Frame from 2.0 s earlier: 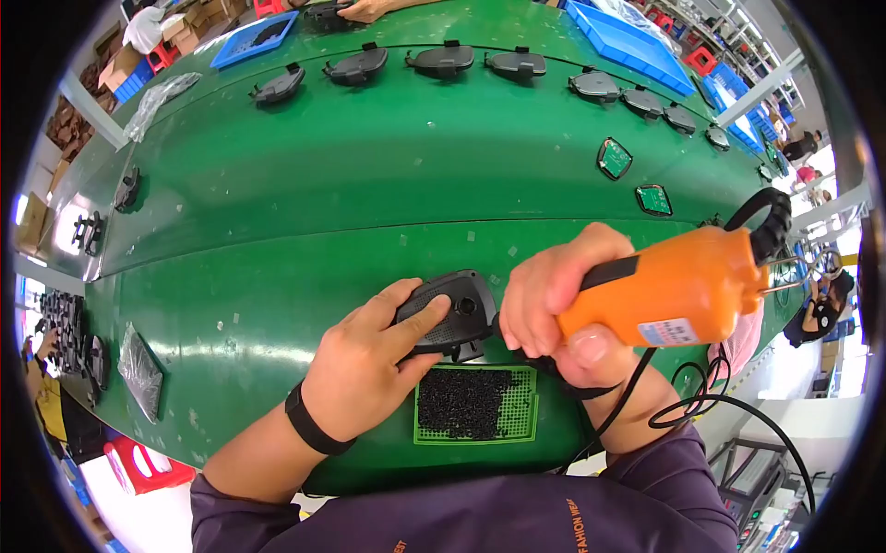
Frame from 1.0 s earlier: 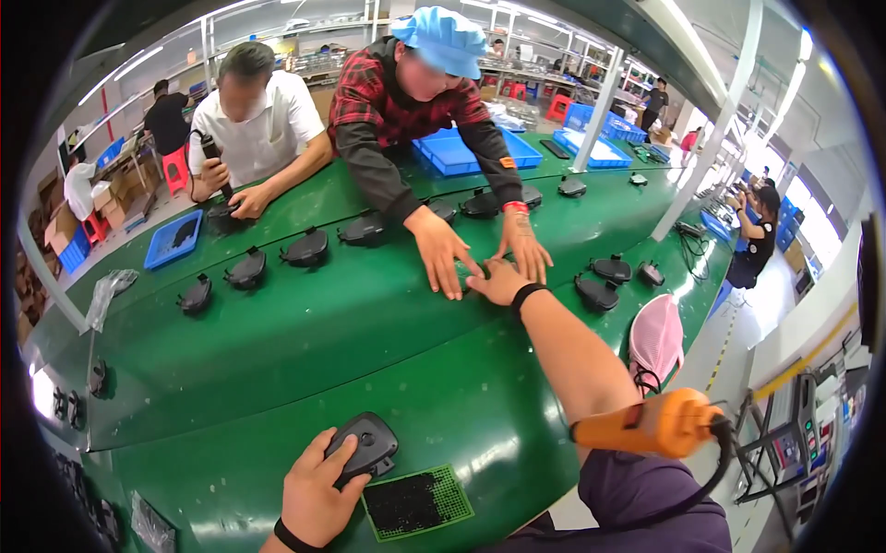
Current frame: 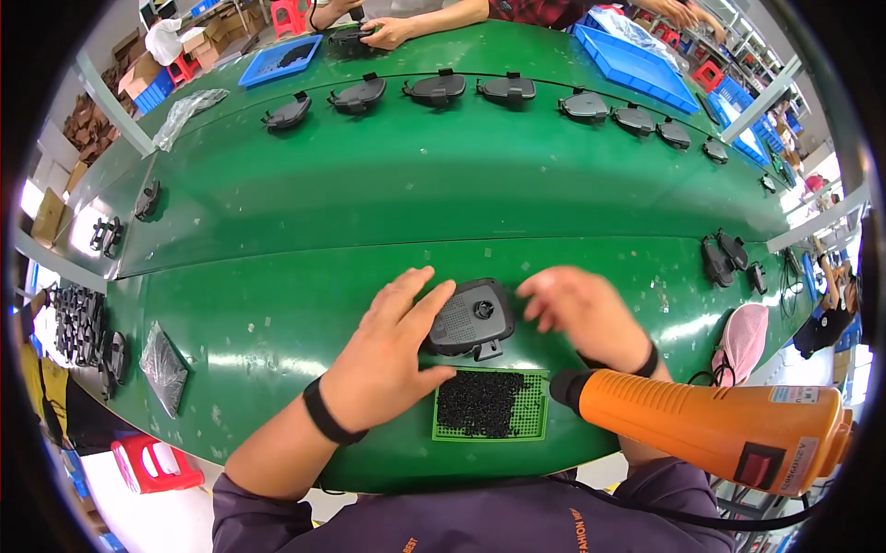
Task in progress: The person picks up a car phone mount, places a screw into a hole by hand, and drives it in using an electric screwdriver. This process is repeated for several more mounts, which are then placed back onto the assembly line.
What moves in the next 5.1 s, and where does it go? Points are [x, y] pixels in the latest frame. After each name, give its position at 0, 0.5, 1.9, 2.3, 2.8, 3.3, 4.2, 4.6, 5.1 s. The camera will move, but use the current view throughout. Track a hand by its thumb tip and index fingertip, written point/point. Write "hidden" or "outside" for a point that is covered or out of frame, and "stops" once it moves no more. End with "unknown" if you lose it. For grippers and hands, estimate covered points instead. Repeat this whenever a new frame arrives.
orange electric screwdriver: [699, 422] [765, 412] [727, 398] [719, 387] [639, 223] [666, 237] [645, 217] [628, 216] [634, 221]
black car phone mount: [467, 318] [467, 318] [467, 318] [467, 318] [458, 320] [454, 315] [458, 312] [454, 311] [448, 313]
left hand: [440, 364]/[449, 293] [467, 418]/[482, 399] [512, 406]/[514, 393] [488, 390]/[493, 325] [466, 352]/[449, 289] [466, 346]/[446, 283] [475, 342]/[452, 283] [470, 341]/[452, 291] [468, 341]/[450, 295]
right hand: [539, 280]/[529, 292] [734, 503]/[782, 335] [723, 433]/[717, 318] [712, 421]/[715, 296] [556, 197]/[497, 144] [599, 195]/[529, 134] [566, 161]/[506, 126] [494, 179]/[480, 138] [479, 188]/[471, 151]

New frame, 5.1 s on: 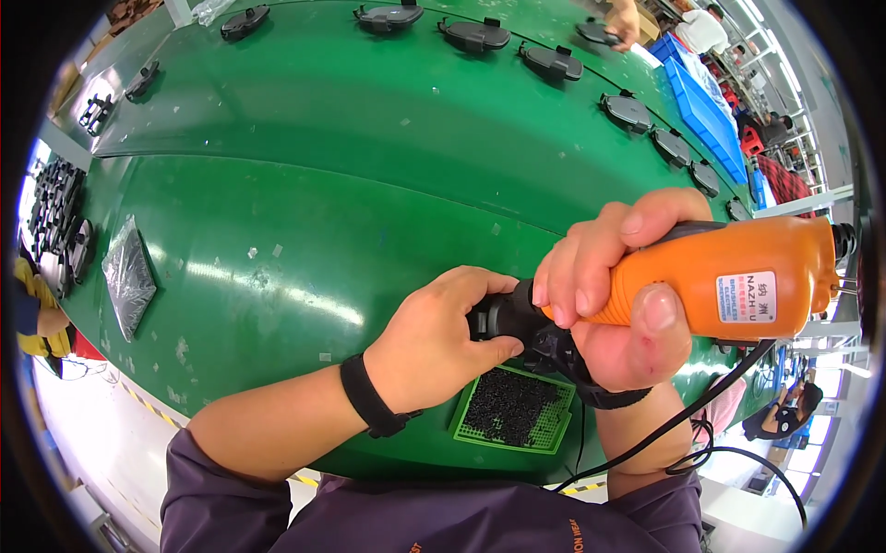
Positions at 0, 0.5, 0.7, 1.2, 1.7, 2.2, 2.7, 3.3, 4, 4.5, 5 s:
orange electric screwdriver: [685, 282] [678, 284] [675, 288] [690, 343] [708, 454] [703, 485] stops
black car phone mount: [508, 317] [504, 323] [500, 326] [514, 340] [550, 296] [368, 101] [358, 105] [363, 98] stops
black car phone mount: [626, 112] [626, 112] [626, 112] [626, 112] [626, 112] [626, 112] [633, 97] [685, 353] [535, 349] [572, 333] [572, 333]
left hand: [513, 344]/[505, 290] [509, 350]/[504, 297] [504, 352]/[498, 301] [495, 364]/[492, 298] [522, 346]/[526, 234] [360, 120]/[355, 75] [329, 140]/[332, 86] [481, 287]/[487, 225] [511, 339]/[513, 303] [498, 363]/[503, 312] [513, 424]/[529, 399]
right hand: [667, 301]/[633, 213] [651, 311]/[624, 234] [608, 320]/[599, 247] [700, 472]/[701, 322] [717, 498]/[738, 445] [635, 171]/[636, 158] [618, 128]/[617, 101] [632, 290]/[601, 239] [547, 318]/[538, 303] [620, 355]/[612, 345] [751, 408]/[740, 365]

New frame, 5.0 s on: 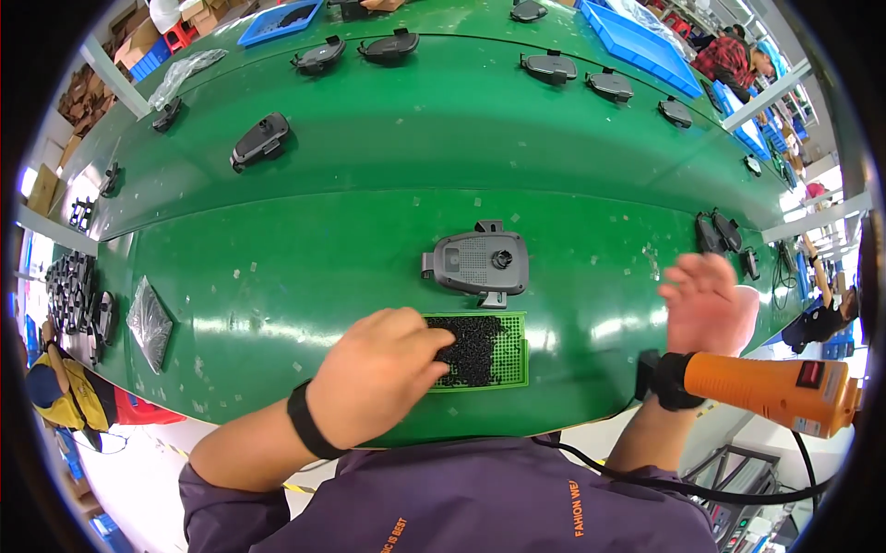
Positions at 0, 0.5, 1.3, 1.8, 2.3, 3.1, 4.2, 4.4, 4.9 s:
orange electric screwdriver: [759, 387] [720, 266] [718, 267] [715, 293] [714, 314] [670, 183] [656, 196] [649, 194] [682, 230]
black car phone mount: [479, 263] [479, 263] [479, 263] [479, 263] [479, 263] [501, 262] [516, 251] [516, 251] [528, 228]
left hand: [434, 359]/[438, 329] [467, 354]/[467, 346] [509, 292]/[517, 280] [517, 316]/[520, 306] [514, 315]/[520, 301] [453, 294]/[487, 256] [468, 291]/[503, 251] [468, 289]/[503, 249] [506, 263]/[512, 203]
right hand: [734, 288]/[703, 244] [750, 347]/[725, 158] [796, 326]/[697, 156] [799, 332]/[704, 220] [786, 332]/[695, 217] [702, 179]/[611, 139] [672, 207]/[606, 170] [687, 208]/[609, 168] [758, 280]/[663, 148]

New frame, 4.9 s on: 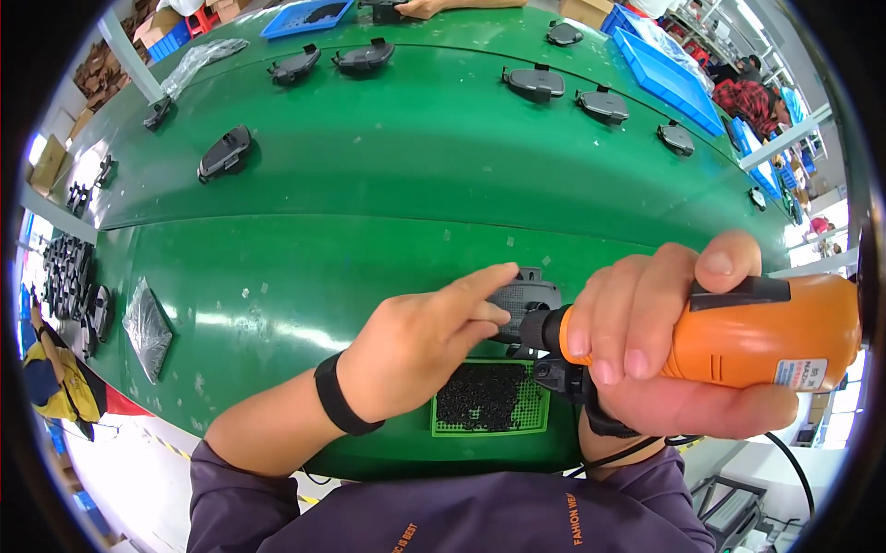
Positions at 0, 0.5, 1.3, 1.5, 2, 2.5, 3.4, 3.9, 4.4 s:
orange electric screwdriver: [706, 332] [697, 339] [661, 288] [639, 286] [631, 296] [635, 306] [756, 371] [744, 371] [762, 371]
black car phone mount: [522, 304] [522, 304] [524, 302] [520, 303] [529, 295] [531, 297] [544, 311] stops
left hand: [490, 329]/[503, 261] [504, 351]/[548, 280] [505, 336]/[518, 268] [504, 336]/[517, 271] [510, 326]/[523, 267] [508, 329]/[521, 270] [508, 403]/[514, 392] [530, 383]/[541, 374] [565, 374]/[573, 363]
right hand: [780, 436]/[715, 247] [771, 426]/[678, 283] [754, 327]/[605, 229] [704, 331]/[577, 240] [690, 393]/[586, 268] [691, 414]/[589, 272] [792, 427]/[754, 326] [794, 432]/[753, 336] [811, 423]/[787, 338]

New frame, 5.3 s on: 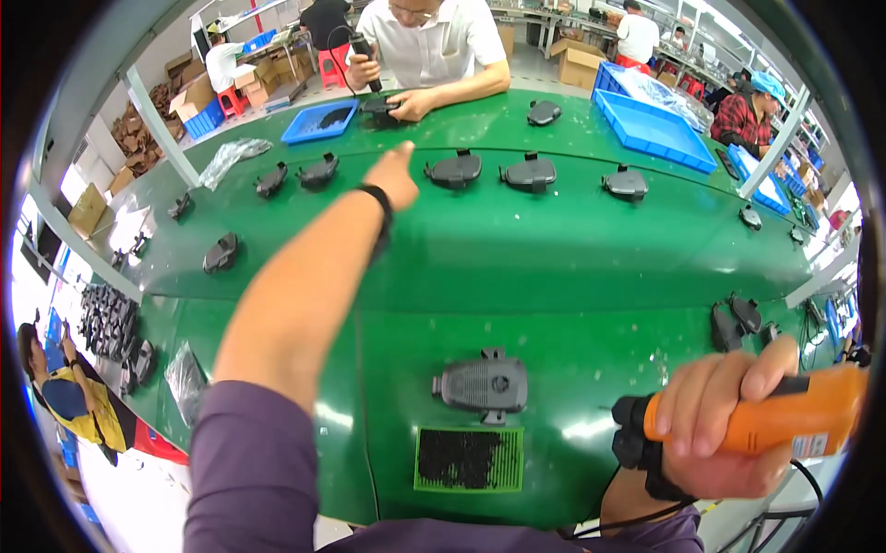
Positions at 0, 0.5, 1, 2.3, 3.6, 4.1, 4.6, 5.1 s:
orange electric screwdriver: [748, 415] [723, 379] [734, 433] [667, 368] [665, 370] [729, 353] [681, 384] [676, 391]
black car phone mount: [483, 386] [483, 386] [483, 386] [519, 377] [537, 374] stops
black car phone mount: [454, 170] [462, 169] [434, 190] [319, 354] stops
left hand: [408, 182]/[406, 143] [439, 192]/[442, 164] [414, 215]/[418, 191] [473, 426]/[498, 372] [508, 406]/[530, 370] [516, 460]/[526, 447] [543, 436]/[546, 427] [546, 438]/[541, 428]
right hand: [783, 457]/[763, 374] [738, 488]/[725, 361] [741, 494]/[737, 398] [669, 396]/[626, 329] [684, 400]/[642, 353] [703, 403]/[644, 319] [719, 438]/[662, 350] [727, 452]/[662, 370]

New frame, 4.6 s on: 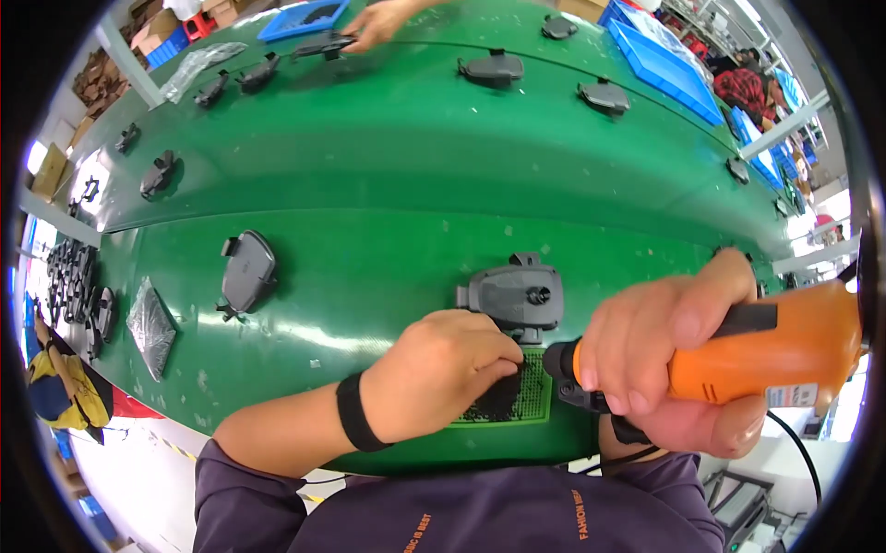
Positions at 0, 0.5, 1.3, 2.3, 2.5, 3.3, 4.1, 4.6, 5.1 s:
orange electric screwdriver: [720, 348] [715, 357] [660, 245] [663, 264] [663, 266] [612, 225] [777, 384] [815, 398] [820, 393]
black car phone mount: [514, 297] [514, 297] [502, 295] [504, 299] [504, 299] [501, 302] [534, 322] [365, 117] hidden
left hand: [509, 374]/[513, 363] [513, 377]/[509, 365] [502, 319]/[488, 251] [498, 311]/[491, 277] [490, 305]/[490, 287] [501, 328]/[486, 275] [514, 330]/[511, 283] [350, 105]/[346, 103] [385, 77]/[375, 43]
right hand: [760, 433]/[695, 296] [763, 451]/[699, 324] [703, 262]/[617, 180] [757, 295]/[646, 190] [760, 310]/[643, 195] [600, 234]/[551, 183] [804, 437]/[791, 325] unknown

